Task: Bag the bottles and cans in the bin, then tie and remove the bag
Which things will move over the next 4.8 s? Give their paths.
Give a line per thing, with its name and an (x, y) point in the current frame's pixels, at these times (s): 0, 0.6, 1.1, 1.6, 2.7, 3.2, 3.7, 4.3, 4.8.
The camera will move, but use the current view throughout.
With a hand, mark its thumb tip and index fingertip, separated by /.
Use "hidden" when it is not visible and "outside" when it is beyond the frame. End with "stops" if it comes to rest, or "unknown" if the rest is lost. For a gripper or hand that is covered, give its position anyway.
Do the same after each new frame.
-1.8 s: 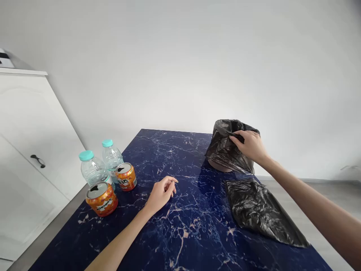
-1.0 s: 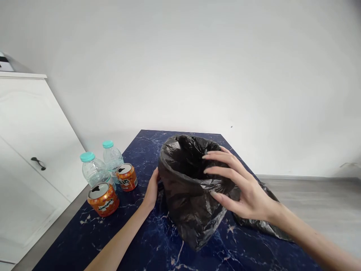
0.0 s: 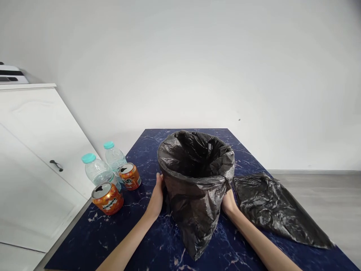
black bin liner bag: (195, 184) (208, 180) stops
clear bottle with teal cap: (98, 173) (98, 173) (90, 173) hidden (202, 147) (193, 159) (199, 159) stops
clear bottle with teal cap: (116, 160) (116, 160) (116, 160) (116, 160) (116, 160) (116, 160) (116, 160) (116, 162) (145, 82)
left hand: (161, 174)/(175, 173) (101, 161)/(81, 149) (89, 158)/(79, 152) (173, 77)/(170, 25) (205, 136)/(201, 129) (198, 151)/(196, 144) (185, 121)/(184, 120) (116, 148)/(113, 143) (128, 64)/(105, 33)
right hand: (219, 177)/(209, 169) (220, 176)/(211, 171) (220, 175)/(211, 172) (223, 172)/(209, 170) (226, 169)/(215, 167) (224, 170)/(213, 169) (221, 171)/(210, 171) (217, 173)/(210, 172) (217, 174)/(210, 172)

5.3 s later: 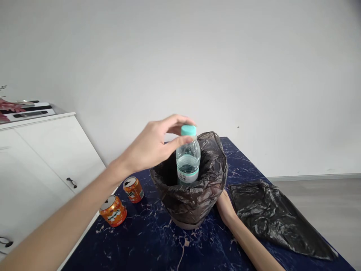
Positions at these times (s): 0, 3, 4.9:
clear bottle with teal cap: (188, 157) (196, 176) (196, 176)
orange soda can: (113, 212) (167, 153) (172, 187)
orange soda can: (134, 190) (134, 190) (165, 145)
left hand: (195, 140)/(195, 129) (174, 164)/(152, 126) (165, 159)/(143, 119)
right hand: (211, 184)/(207, 185) (209, 188)/(209, 194) (209, 188)/(206, 193)

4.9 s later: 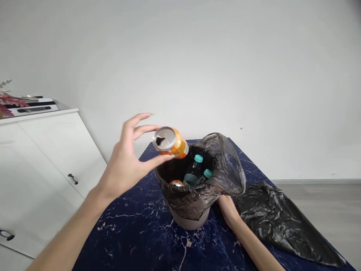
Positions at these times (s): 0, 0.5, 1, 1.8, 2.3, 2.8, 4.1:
black bin liner bag: (199, 182) (199, 182) (197, 185) (188, 160) (189, 162) (191, 168) (185, 166)
orange soda can: (171, 143) (182, 173) (182, 173) (182, 173) (182, 173) (182, 173) hidden
left hand: (172, 156)/(151, 115) (183, 150)/(178, 138) (160, 155)/(169, 167) unknown
right hand: (212, 188)/(209, 193) (212, 189)/(211, 195) (232, 161)/(225, 164) (241, 133)/(253, 124) (269, 153)/(278, 151) (242, 214)/(231, 190) (184, 134)/(192, 154)

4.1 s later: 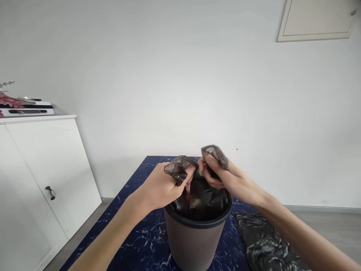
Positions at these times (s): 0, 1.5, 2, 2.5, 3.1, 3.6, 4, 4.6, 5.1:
black bin liner bag: (197, 190) (208, 185) (204, 184) (208, 188) (199, 193) (200, 193) (196, 198) (194, 194) (196, 193)
left hand: (195, 168)/(190, 189) (210, 177)/(220, 179) (230, 199)/(204, 158) (205, 185)/(199, 178) (190, 171)/(195, 179) (201, 165)/(200, 177) (196, 166)/(196, 175) (180, 163)/(177, 173) (190, 161)/(188, 167)

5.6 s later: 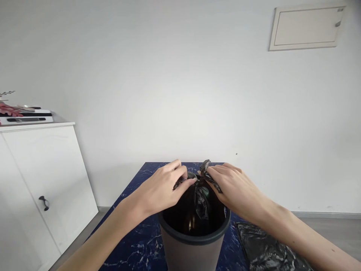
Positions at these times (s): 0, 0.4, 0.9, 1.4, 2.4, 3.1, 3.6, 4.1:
brown plastic waste bin: (193, 242) (193, 242) (193, 242) (193, 242) (197, 220) stops
black bin liner bag: (196, 205) (193, 204) (192, 212) (190, 196) (251, 178) hidden hidden (240, 190)
left hand: (195, 178)/(185, 185) (179, 176)/(166, 189) (185, 177)/(173, 192) (197, 224)/(168, 172) (196, 233)/(193, 235) (197, 230)/(194, 234) (196, 229)/(194, 233) (195, 231)/(195, 229)
right hand: (215, 182)/(213, 186) (216, 187)/(217, 193) (190, 195)/(194, 191) (194, 165)/(195, 167) (276, 154)/(278, 156) unknown

